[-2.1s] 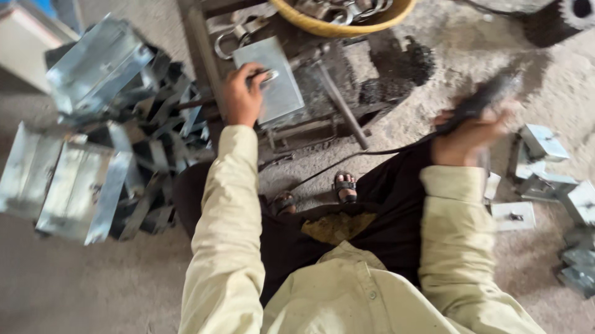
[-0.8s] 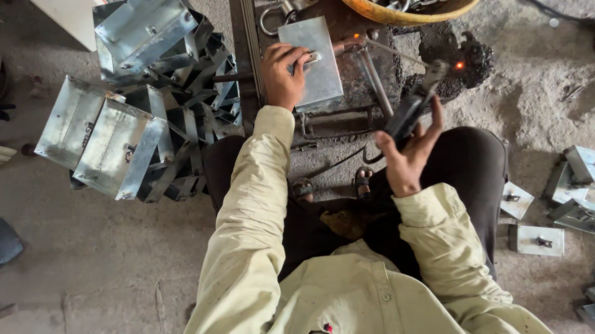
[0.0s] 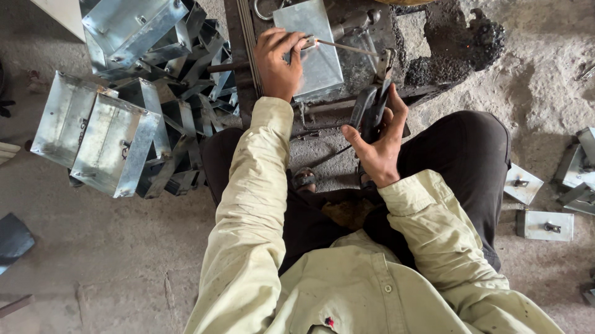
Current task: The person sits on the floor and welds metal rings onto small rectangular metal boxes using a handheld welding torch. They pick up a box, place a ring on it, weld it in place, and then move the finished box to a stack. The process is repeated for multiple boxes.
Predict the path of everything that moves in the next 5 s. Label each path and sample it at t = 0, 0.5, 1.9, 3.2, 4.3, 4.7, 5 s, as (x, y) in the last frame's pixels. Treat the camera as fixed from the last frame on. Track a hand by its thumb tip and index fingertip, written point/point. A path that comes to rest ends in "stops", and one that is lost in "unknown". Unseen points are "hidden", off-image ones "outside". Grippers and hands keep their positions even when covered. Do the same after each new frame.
black welding electrode holder: (374, 100) (377, 98) (556, 171) (527, 205) stops
rectangular metal box: (309, 48) (313, 51) (316, 51) (343, 72) (331, 88) (333, 94) (321, 100)
ball-peen hammer: (367, 45) (367, 45) (367, 45) (367, 45) (379, 57) (407, 110) (345, 130)
left hand: (302, 42)/(301, 35) (304, 44)/(302, 36) (308, 42)/(302, 34) (298, 114)/(340, 97) (310, 127)/(359, 123) (319, 124)/(360, 117) (302, 136)/(344, 122)
right hand: (342, 129)/(392, 88) (346, 126)/(394, 86) (582, 189)/(553, 170) (346, 163)/(348, 138) (380, 106)/(389, 95) (391, 164)/(403, 131) (355, 163)/(361, 127)

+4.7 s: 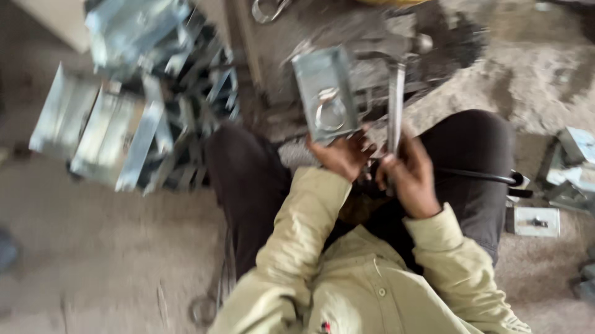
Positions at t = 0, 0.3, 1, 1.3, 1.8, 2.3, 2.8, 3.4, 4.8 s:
black welding electrode holder: (519, 185) (519, 185) (519, 185) (519, 185) (581, 141) (420, 78) (409, 73) (412, 77) (393, 79)
rectangular metal box: (326, 96) (314, 104) (329, 81) (324, 65) (331, 55) stops
ball-peen hammer: (396, 97) (342, 118) (387, 66) stops
small dark metal spacer: hidden hidden hidden hidden hidden (283, 99) (274, 97) (269, 99) hidden
left hand: (315, 124)/(352, 116) (299, 138)/(337, 125) (329, 125)/(282, 96) (302, 105)/(272, 47) (289, 88)/(278, 73) (293, 97)/(282, 87) (283, 95)/(277, 86) (280, 94)/(275, 86) (355, 177)/(354, 169)
right hand: (385, 152)/(393, 122) (351, 154)/(355, 119) (418, 91)/(418, 77) (537, 188)/(504, 210) (549, 139)/(550, 136) (379, 104)/(415, 75) (368, 107)/(398, 74) (376, 105)/(398, 76) (379, 116)/(393, 74)

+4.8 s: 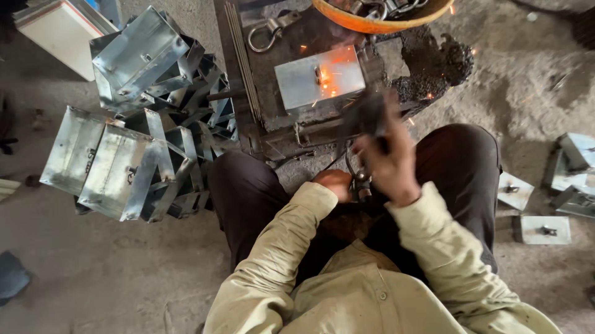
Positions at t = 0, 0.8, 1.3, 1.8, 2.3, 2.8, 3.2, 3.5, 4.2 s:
black welding electrode holder: (367, 109) (285, 130) (282, 129) (286, 127) (279, 131) (292, 129) (293, 127) (297, 128) (296, 123)
left hand: (349, 189)/(347, 181) (320, 141)/(311, 129) (330, 140)/(324, 125) (328, 151)/(332, 136) (334, 147)/(339, 131) (337, 146)/(346, 134) (337, 161)/(346, 152) (338, 156)/(347, 146) (349, 149)/(357, 138)
right hand: (364, 135)/(375, 95) (309, 149)/(289, 121) (306, 152)/(286, 121) (305, 152)/(289, 119) (305, 151)/(284, 129) (312, 153)/(297, 128) (312, 151)/(298, 124) (307, 150)/(300, 121) (309, 149)/(298, 119)

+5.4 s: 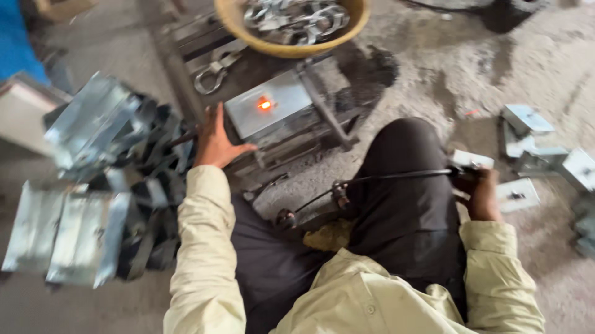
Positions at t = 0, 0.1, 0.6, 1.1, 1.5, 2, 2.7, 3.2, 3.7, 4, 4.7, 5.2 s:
black welding electrode holder: (467, 174) (456, 181) (449, 166) stops
rectangular metal box: (270, 108) (272, 106) (299, 109) hidden hidden hidden hidden hidden hidden hidden hidden hidden
rectangular metal box: (87, 238) (87, 238) (87, 238) (87, 238) (87, 238) (84, 223) (265, 141) (299, 153) (284, 139) (284, 139) (283, 135) (280, 135)
steel ring with hinged bracket: hidden hidden hidden hidden hidden hidden hidden hidden (267, 42) (264, 121) (266, 135) (271, 135)
left hand: (253, 148)/(215, 102) (256, 147)/(219, 101) (251, 132)/(250, 132) (367, 179)/(360, 146) (132, 202)/(85, 201) (82, 236)/(81, 236) (298, 138)/(281, 128) (306, 30)/outside (257, 43)/(255, 48) (244, 104)/(251, 109) (263, 149)/(263, 141) (277, 153)/(274, 144)
right hand: (484, 166)/(467, 170) (468, 178)/(460, 189) (360, 206)/(363, 202) (348, 217)/(343, 207) (333, 217)/(331, 210) (333, 202)/(329, 193) (304, 123)/(299, 114) (298, 147)/(301, 121) (304, 116)/(319, 86) (287, 142)/(290, 115) (288, 129)/(280, 125) (288, 138)/(287, 128)

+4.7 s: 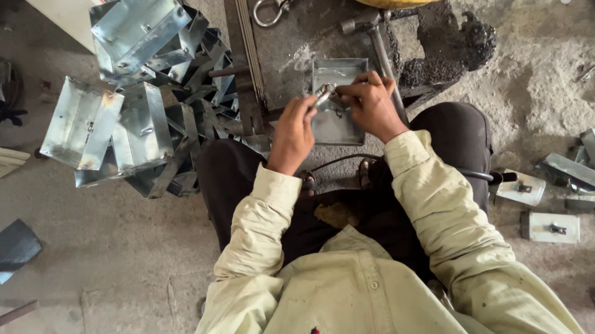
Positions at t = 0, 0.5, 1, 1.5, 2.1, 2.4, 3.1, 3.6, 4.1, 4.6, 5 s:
rectangular metal box: (339, 102) (336, 101) (337, 100) (332, 97) (330, 101) (331, 96) (327, 98) (334, 73) (306, 51) (303, 55) (304, 51)
ball-peen hammer: (382, 58) (382, 58) (382, 58) (375, 59) (416, 146) (549, 261) (332, 131) (384, 105) (382, 101) (351, 87) (339, 76)
steel ring with hinged bracket: (322, 96) (327, 98) (335, 109) (333, 110) (338, 108) (337, 104) (332, 108) (329, 89) (326, 70) stops
left hand: (314, 110)/(316, 102) (327, 119)/(327, 109) (330, 144)/(341, 128) (337, 137)/(341, 129) (345, 134)/(346, 122) (344, 135)/(345, 123) (344, 136)/(341, 121) (327, 81)/(324, 73) (301, 11)/(297, 33) (297, 9)/(297, 38) (295, 8)/(297, 46)
right hand: (346, 97)/(339, 90) (343, 106)/(344, 96) (350, 102)/(347, 88) (381, 96)/(391, 80) (424, 179)/(435, 147) (488, 207)/(515, 200) (376, 153)/(380, 125) (386, 138)/(399, 111) (378, 151)/(399, 119) (363, 140)/(378, 104) (361, 124)/(371, 89)

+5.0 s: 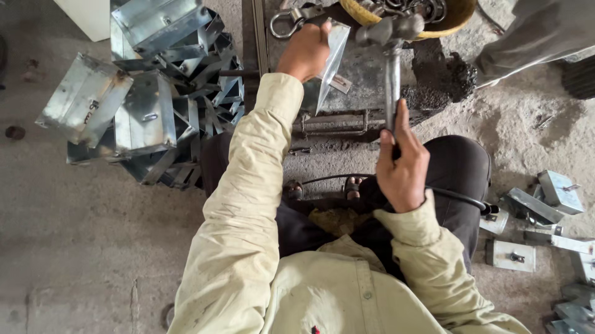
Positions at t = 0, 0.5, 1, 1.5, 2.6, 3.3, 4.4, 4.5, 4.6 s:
black welding electrode holder: (490, 210) (490, 210) (490, 210) (490, 210) (383, 112) (373, 110) (377, 102) (378, 105) (373, 108)
rectangular metal box: (327, 63) (305, 58) (324, 68) (319, 69) (321, 74) stops
ball-peen hammer: (392, 79) (394, 120) (392, 104) (385, 88) (385, 88) (385, 88) hidden hidden hidden
steel ring with hinged bracket: (340, 83) (316, 43) (320, 62) (318, 62) (319, 67) (322, 69) hidden hidden hidden
left hand: (327, 24)/(321, 58) (275, 51)/(288, 47) (315, 88)/(304, 101) (316, 67)/(316, 57) (315, 65)/(314, 59) (317, 66)/(316, 59) (310, 69)/(311, 56) (312, 67)/(314, 57) (314, 65)/(317, 59)
right hand: (384, 131)/(398, 100) (385, 142)/(395, 116) (389, 121)/(401, 92) (501, 224)/(475, 239) (357, 133)/(390, 109) (347, 128)/(384, 106) stops

